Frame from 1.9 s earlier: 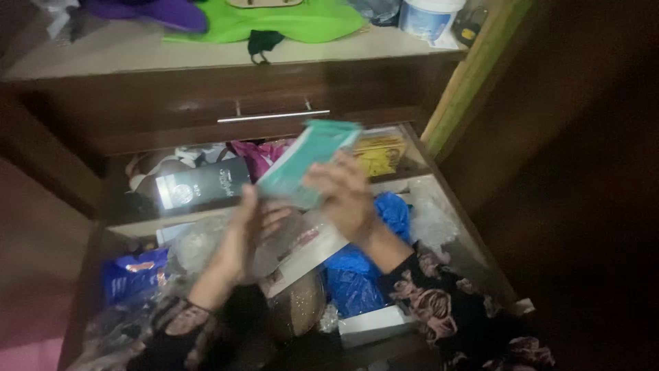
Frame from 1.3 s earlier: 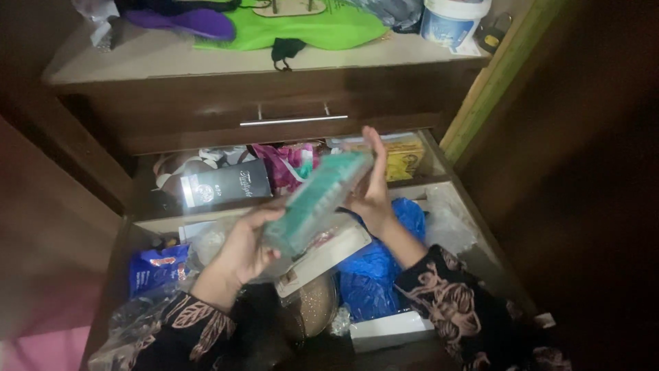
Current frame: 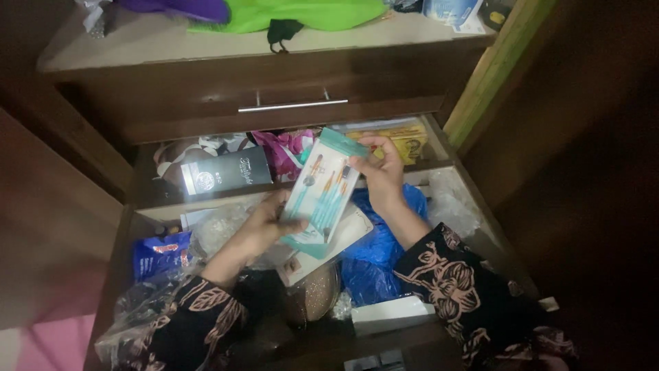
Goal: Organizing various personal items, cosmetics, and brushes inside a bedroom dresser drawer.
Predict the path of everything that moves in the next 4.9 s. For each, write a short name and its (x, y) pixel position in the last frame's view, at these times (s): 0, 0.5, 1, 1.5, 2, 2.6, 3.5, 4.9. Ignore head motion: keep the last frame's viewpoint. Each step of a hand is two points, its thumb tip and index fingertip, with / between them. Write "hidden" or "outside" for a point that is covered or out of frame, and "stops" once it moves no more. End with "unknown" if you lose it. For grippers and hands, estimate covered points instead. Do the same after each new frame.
teal makeup brush box: (323, 193) (323, 191) (323, 190) (324, 191) (321, 185) (325, 185) (315, 176) (400, 163)
left hand: (306, 225)/(306, 205) (301, 211)/(304, 199) (301, 212)/(301, 197) (303, 218)/(305, 201) (302, 221)/(302, 193) (304, 222)/(305, 194) (295, 205)/(292, 181) (294, 233)/(308, 210)
right hand: (350, 161)/(363, 143) (349, 161)/(360, 148) (350, 161)/(360, 146) (350, 161)/(359, 149) (354, 159)/(365, 152) (355, 162)/(364, 153) (354, 161)/(366, 142) (406, 155)/(407, 147)

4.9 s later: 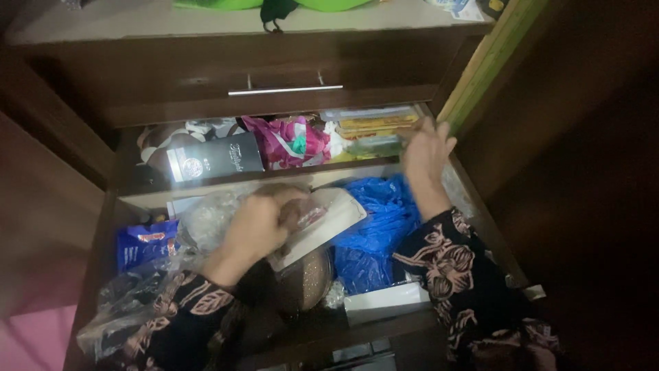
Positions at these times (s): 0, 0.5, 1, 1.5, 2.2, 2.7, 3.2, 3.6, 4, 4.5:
teal makeup brush box: (396, 147) (391, 142) (375, 142) stops
clear plastic bag of bangles: (221, 214) (199, 224) (176, 229) (176, 229) (176, 229) (205, 210) (220, 211) (212, 215) (207, 208) (213, 207)
clear plastic bag with black items: (149, 289) (149, 289) (212, 292) (220, 298) (191, 310) stops
white and pink flat package: (321, 224) (321, 224) (321, 224) (321, 224) (318, 195) (298, 222) (317, 215) stops
left hand: (290, 219)/(304, 195) (284, 214)/(305, 194) (198, 336)/(160, 261) (220, 325)/(222, 283) (242, 249)/(216, 208) (180, 170)/(171, 180) (210, 215)/(196, 189) (161, 235)/(163, 208) (219, 230)/(246, 204) (212, 222)/(217, 161)
right hand: (402, 140)/(403, 131) (380, 151)/(386, 142) (271, 281)/(244, 250) (272, 299)/(246, 260) (274, 235)/(253, 197) (259, 271)/(253, 237) (264, 243)/(266, 195) (275, 243)/(277, 188) (279, 238)/(284, 180) (291, 213)/(299, 157)

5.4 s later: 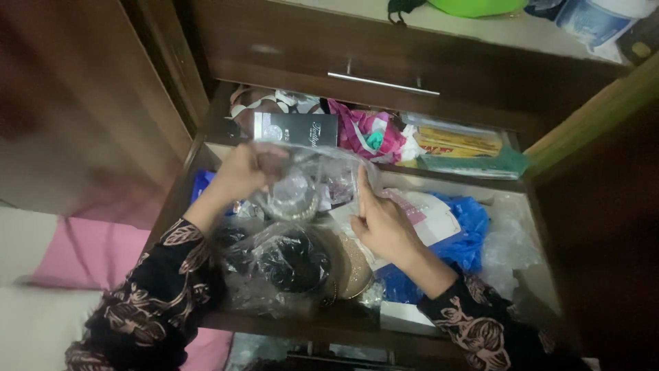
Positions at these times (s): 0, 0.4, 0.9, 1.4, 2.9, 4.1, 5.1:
clear plastic bag of bangles: (312, 183) (312, 185) (306, 179) (318, 179) (325, 187) stops
left hand: (276, 179)/(286, 160) (266, 172)/(278, 161) (273, 170)/(264, 163) (315, 210)/(327, 193) (347, 213)/(349, 163) (304, 195)/(323, 181) (298, 215)/(306, 189)
right hand: (353, 220)/(367, 164) (352, 220)/(363, 165) (347, 222)/(358, 164) (345, 230)/(329, 184) (358, 216)/(369, 156) (359, 218)/(366, 157) (357, 228)/(341, 195)

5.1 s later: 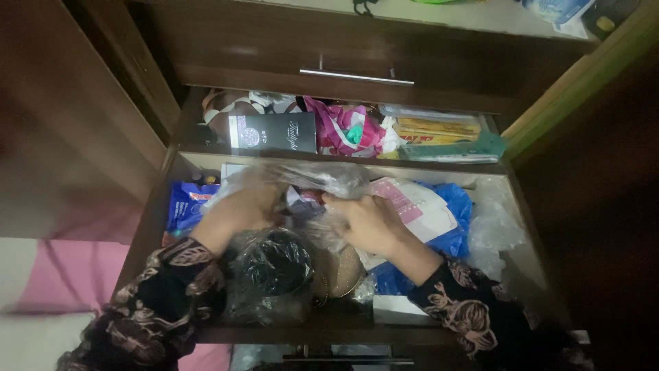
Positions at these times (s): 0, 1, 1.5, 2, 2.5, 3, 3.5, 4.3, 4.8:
clear plastic bag of bangles: (304, 193) (292, 184) (292, 184) (287, 181) (318, 184) (407, 156) (439, 149) (416, 201) (410, 192)
clear plastic bag with black items: (268, 268) (268, 268) (268, 268) (268, 268) (268, 268) (268, 268) (268, 268) (268, 268) (214, 266)
white paper envelope: (234, 171) (234, 171) (234, 171) (234, 171) (234, 171) (263, 193) (259, 175) (336, 198) hidden
left hand: (278, 219)/(285, 192) (265, 169)/(247, 154) (270, 191)/(252, 185) (224, 196)/(211, 181) (352, 225)/(370, 218) (231, 189)/(223, 177) (197, 174)/(196, 156) (350, 201)/(343, 169) (207, 299)/(215, 239)
right hand: (339, 227)/(320, 195) (322, 250)/(313, 232) (318, 245)/(306, 219) (341, 207)/(328, 136) (350, 210)/(359, 163) (481, 151)/(448, 152) (487, 142)/(482, 135) (424, 217)/(412, 199) (456, 231)/(418, 180)

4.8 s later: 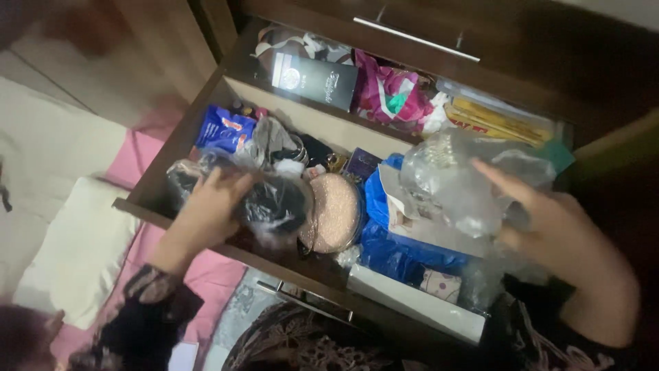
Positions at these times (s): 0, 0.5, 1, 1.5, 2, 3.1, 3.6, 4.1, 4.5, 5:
clear plastic bag of bangles: (468, 180) (510, 178) (510, 178) (510, 178) (510, 178) (510, 178) (510, 178) (510, 178) (510, 178) (537, 183)
clear plastic bag with black items: (247, 198) (262, 79) (354, 141) (379, 109) (371, 121) stops
gold bangle: hidden hidden hidden hidden hidden (292, 188) (297, 186) (303, 175) (305, 157) (633, 239)
crumpled silver-white wrapper: (273, 142) (273, 142) (273, 142) (275, 167) (274, 142) (263, 135) (274, 183) stops
round glittery gold clutch: (332, 212) (332, 212) (332, 212) (332, 212) (332, 212) (355, 236) (358, 238) (356, 238) (355, 237) (365, 230)
left hand: (235, 228)/(255, 174) (224, 54)/(230, 37) (341, 128)/(355, 85) (316, 197)/(315, 178) (286, 200)/(282, 169) (282, 178)/(294, 174) (288, 177)/(291, 172) (289, 172)/(288, 167) (288, 161)/(289, 154) (534, 211)/(530, 204)
right hand: (509, 238)/(483, 169) (455, 234)/(454, 203) (322, 217)/(306, 188) (362, 149)/(351, 95) (345, 199)/(333, 186) (358, 222)/(373, 211) (357, 220)/(371, 205) (357, 221)/(369, 206) (355, 221)/(365, 207) (523, 219)/(595, 197)

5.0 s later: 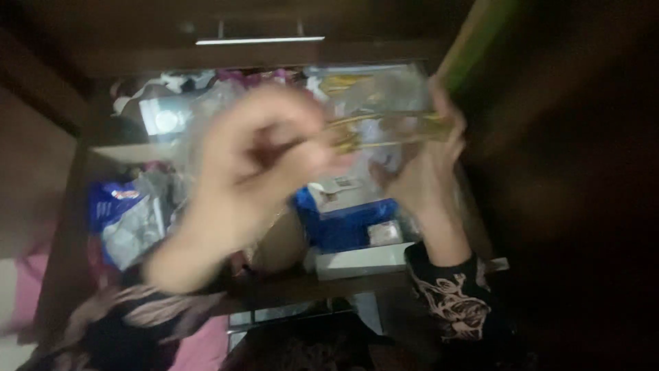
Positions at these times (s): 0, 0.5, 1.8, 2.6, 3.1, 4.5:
clear plastic bag of bangles: (386, 118) (391, 143) (396, 116) stops
blue packet: (113, 203) (113, 203) (138, 189) (237, 177) (277, 166) (277, 166)
crumpled silver-white wrapper: (142, 222) (142, 222) (193, 212) (263, 178) (296, 147) (296, 147)
orange packet: hidden hidden hidden (175, 245) (197, 235) (233, 237)
thin metal bangle: hidden hidden hidden (182, 176) (182, 176) (152, 172)
clear plastic cup: hidden hidden hidden (166, 185) (166, 185) (212, 158)
left hand: (322, 143)/(320, 139) (376, 131)/(375, 130) (203, 241)/(136, 188) (219, 225)/(207, 203) (219, 251)/(221, 225) (137, 173)/(135, 166)
right hand: (377, 151)/(405, 110) (478, 181)/(477, 134) (191, 216)/(176, 181) (243, 176)/(246, 168) (201, 221)/(225, 223) (205, 224)/(224, 202)

